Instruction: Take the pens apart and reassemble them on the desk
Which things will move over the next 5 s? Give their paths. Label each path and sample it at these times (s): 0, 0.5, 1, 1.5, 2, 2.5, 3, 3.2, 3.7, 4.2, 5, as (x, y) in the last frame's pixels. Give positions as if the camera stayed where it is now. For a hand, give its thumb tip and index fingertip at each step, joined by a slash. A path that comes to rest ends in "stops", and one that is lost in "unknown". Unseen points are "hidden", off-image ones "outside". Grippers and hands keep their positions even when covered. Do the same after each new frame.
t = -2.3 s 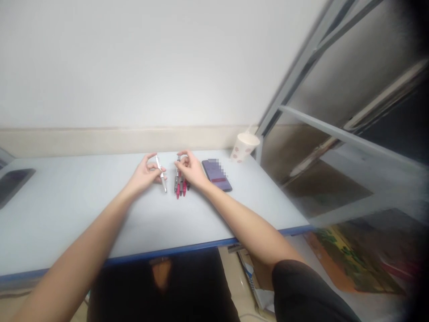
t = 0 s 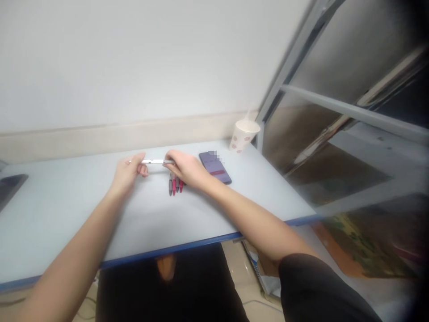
white pen with gray grip: (151, 162) (152, 163) (152, 163) (161, 159) (168, 159) (168, 160) (171, 160) (170, 162) (170, 163) (170, 163) (161, 158)
left hand: (146, 153)/(138, 169) (145, 153)/(142, 172) (145, 154)/(144, 173) (152, 156)/(145, 177) (164, 166)/(153, 188) (164, 165)/(170, 176) (168, 167)/(168, 178) (167, 167)/(168, 178) (167, 167)/(170, 177) (166, 166)/(169, 177) (159, 163)/(152, 164)
right hand: (163, 165)/(167, 166) (163, 168)/(167, 168) (163, 163)/(169, 169) (167, 156)/(172, 153) (172, 147)/(172, 142) (173, 144)/(173, 141) (181, 135)/(180, 133) (182, 133)/(181, 133) (184, 131)/(187, 133) (184, 133)/(190, 136) (169, 154)/(172, 156)

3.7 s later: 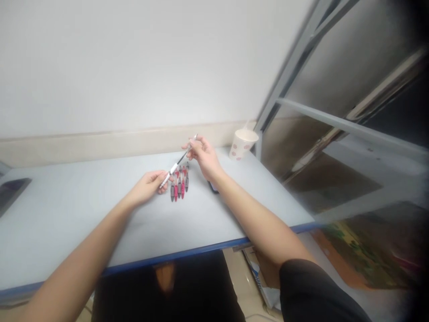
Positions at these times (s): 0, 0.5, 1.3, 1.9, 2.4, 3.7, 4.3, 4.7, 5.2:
white pen with gray grip: (174, 169) (173, 169) (164, 164) (157, 163) (157, 164) (151, 168) (155, 181) (151, 184) (154, 185)
left hand: (170, 173)/(172, 183) (170, 172)/(172, 183) (163, 169)/(155, 169) (157, 163)/(151, 164) (155, 163)/(151, 163) (152, 161)/(148, 156) (158, 165)/(153, 160) (157, 165)/(152, 163) (158, 166)/(153, 164)
right hand: (188, 139)/(190, 141) (188, 141)/(192, 143) (173, 160)/(175, 162) (171, 163)/(172, 170) (170, 168)/(170, 167) (160, 179)/(166, 187) (185, 171)/(187, 172) (183, 179)/(179, 162) (187, 187)/(182, 154)

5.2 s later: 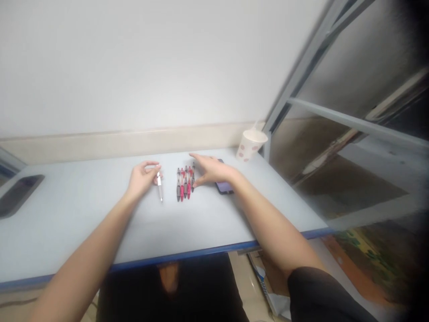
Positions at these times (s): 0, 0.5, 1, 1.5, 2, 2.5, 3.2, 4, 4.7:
white pen with gray grip: (160, 184) (166, 185) (164, 186) (162, 186) (165, 186) (161, 187) hidden hidden (165, 172)
clear pen with black grip: (178, 184) (178, 184) (178, 184) (174, 185) (172, 186) (170, 186) (173, 180) stops
clear pen with red grip: (182, 184) (182, 184) (179, 184) (177, 185) (174, 186) (172, 185) (176, 179) stops
clear pen with black grip: (185, 182) (185, 182) (183, 181) (181, 183) (177, 184) (176, 183) (179, 179) stops
clear pen with red grip: (188, 182) (188, 182) (186, 183) (185, 185) (179, 185) (176, 186) (176, 182) stops
clear pen with black grip: (193, 177) (191, 178) (190, 180) (188, 183) (182, 184) (179, 184) (184, 177) (185, 162) (183, 180)
left hand: (164, 165)/(158, 164) (169, 168)/(163, 166) (167, 170)/(162, 166) (163, 168)/(158, 169) (168, 174)/(166, 170) (166, 171)/(167, 171) (182, 203)/(181, 180) (178, 179)/(180, 159) (171, 181)/(174, 180)
right hand: (193, 187)/(188, 154) (189, 192)/(182, 159) (189, 197)/(179, 164) (186, 202)/(173, 168) (181, 201)/(168, 169) (180, 198)/(164, 173) (181, 192)/(181, 186) (197, 175)/(190, 162) (186, 174)/(197, 191)

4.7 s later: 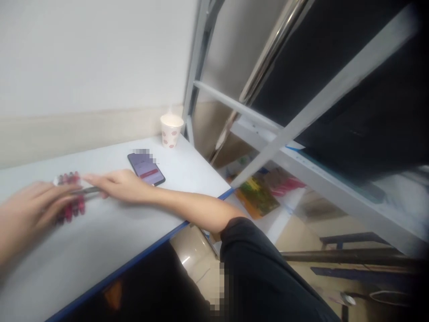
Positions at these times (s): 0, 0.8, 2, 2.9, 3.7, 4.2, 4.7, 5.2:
clear pen with black grip: (84, 191) (91, 195) (85, 187) (78, 184) (80, 182) (79, 190) (83, 193) (87, 193)
left hand: (68, 196)/(80, 192) (82, 203)/(88, 211) (76, 192)/(79, 206) (76, 190)/(80, 200) (74, 191)/(81, 197) (78, 195)/(85, 200) stops
right hand: (80, 182)/(108, 198) (89, 195)/(103, 195) (92, 178)/(107, 178) (106, 154)/(118, 149) (103, 155)/(115, 149) (93, 183)/(100, 175) (89, 189)/(103, 194) (93, 192)/(102, 195)

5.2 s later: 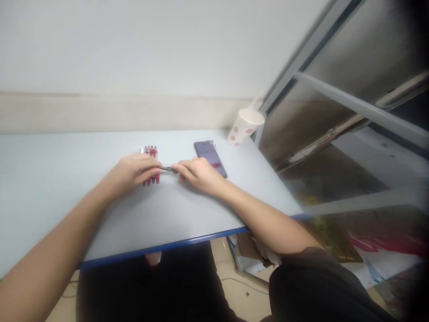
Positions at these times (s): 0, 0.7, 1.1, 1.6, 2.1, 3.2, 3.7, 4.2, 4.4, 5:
clear pen with black grip: (166, 168) (166, 171) (167, 161) (178, 179) (184, 183) (187, 165) (187, 170) (184, 174) (183, 177) (186, 174)
left hand: (162, 170)/(162, 173) (166, 172)/(161, 182) (159, 159)/(160, 157) (165, 163)/(162, 160) (170, 168)/(167, 157) (161, 165)/(152, 164) (163, 168)/(155, 167) (163, 172)/(156, 173) (162, 173)/(156, 175) (161, 168)/(154, 174)
right hand: (171, 169)/(174, 174) (173, 169)/(179, 176) (176, 160)/(179, 173) (168, 172)/(174, 177) (169, 179)/(173, 166) (179, 155)/(185, 140) (179, 157)/(187, 146) (176, 161)/(181, 150) (174, 163)/(180, 154) (177, 161)/(182, 151)

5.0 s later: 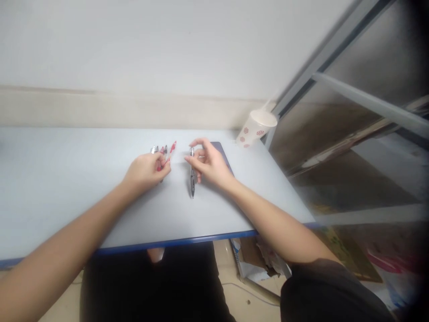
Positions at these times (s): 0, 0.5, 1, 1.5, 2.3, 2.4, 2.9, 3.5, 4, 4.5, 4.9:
clear pen with red grip: (168, 157) (169, 150) (173, 156) (174, 157) (172, 161) (173, 161) (164, 153) (158, 143) (159, 148) (163, 155) (158, 154)
clear pen with black grip: (192, 172) (194, 171) (196, 169) (199, 166) stops
left hand: (168, 165)/(161, 170) (167, 159)/(163, 165) (171, 163)/(164, 167) (172, 163)/(165, 170) (174, 165)/(167, 170) (173, 165)/(168, 171) (171, 155)/(163, 166) (164, 145)/(161, 149) (170, 161)/(161, 148) (172, 161)/(163, 158) (168, 159)/(161, 157)
right hand: (184, 158)/(191, 149) (186, 157)/(192, 148) (189, 152)/(195, 145) (192, 149)/(198, 142) stops

